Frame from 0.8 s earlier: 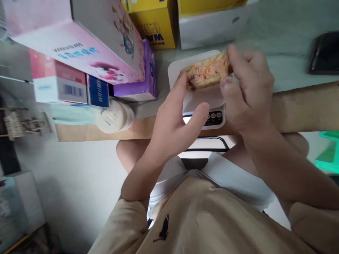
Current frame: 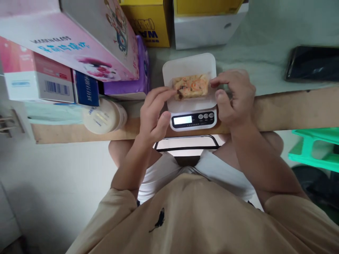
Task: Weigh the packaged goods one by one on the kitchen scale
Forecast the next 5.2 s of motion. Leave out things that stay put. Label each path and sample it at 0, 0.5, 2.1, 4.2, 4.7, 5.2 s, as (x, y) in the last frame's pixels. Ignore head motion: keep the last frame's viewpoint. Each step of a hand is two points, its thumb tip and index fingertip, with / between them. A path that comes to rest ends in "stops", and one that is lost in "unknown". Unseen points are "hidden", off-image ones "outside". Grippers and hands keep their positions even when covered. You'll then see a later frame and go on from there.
pastry in clear wrapper: (191, 87) (191, 86) (190, 86) outside hidden hidden
left hand: (172, 116)/(177, 94) (160, 108)/(148, 121) (158, 105)/(152, 118) unknown
right hand: (217, 91)/(208, 90) (247, 83)/(254, 98) (193, 93)/(193, 74) (210, 39)/outside unknown

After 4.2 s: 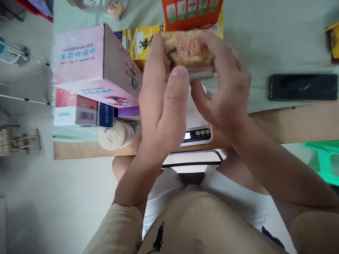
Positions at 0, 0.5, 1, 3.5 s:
pastry in clear wrapper: (185, 51) (51, 44) (68, 59) (68, 59)
right hand: (194, 83)/(194, 39) (80, 80)/(49, 17) (225, 93)/(227, 113) unknown

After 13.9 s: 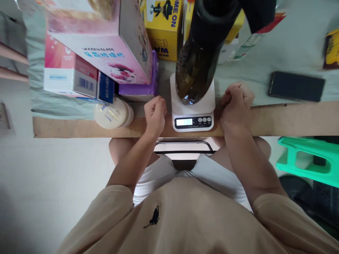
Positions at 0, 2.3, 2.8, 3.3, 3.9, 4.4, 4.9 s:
dark green bottle: (202, 49) (326, 0) outside (302, 11) stops
left hand: (166, 95)/(157, 112) (338, 29)/(317, 11) (319, 37)/(296, 17) (253, 66)/(241, 86) (158, 85)/(148, 109) (171, 94)/(168, 99) (165, 88)/(172, 108)

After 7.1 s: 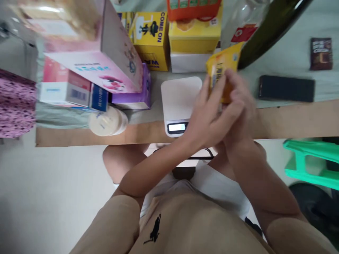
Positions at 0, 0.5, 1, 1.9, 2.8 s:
yellow packet: (224, 71) (179, 94) (179, 93) (179, 93) (175, 93)
left hand: (244, 97)/(230, 72) (164, 101)/(170, 93) (147, 103)/(139, 120) (187, 118)/(187, 105) (145, 110)/(138, 124)

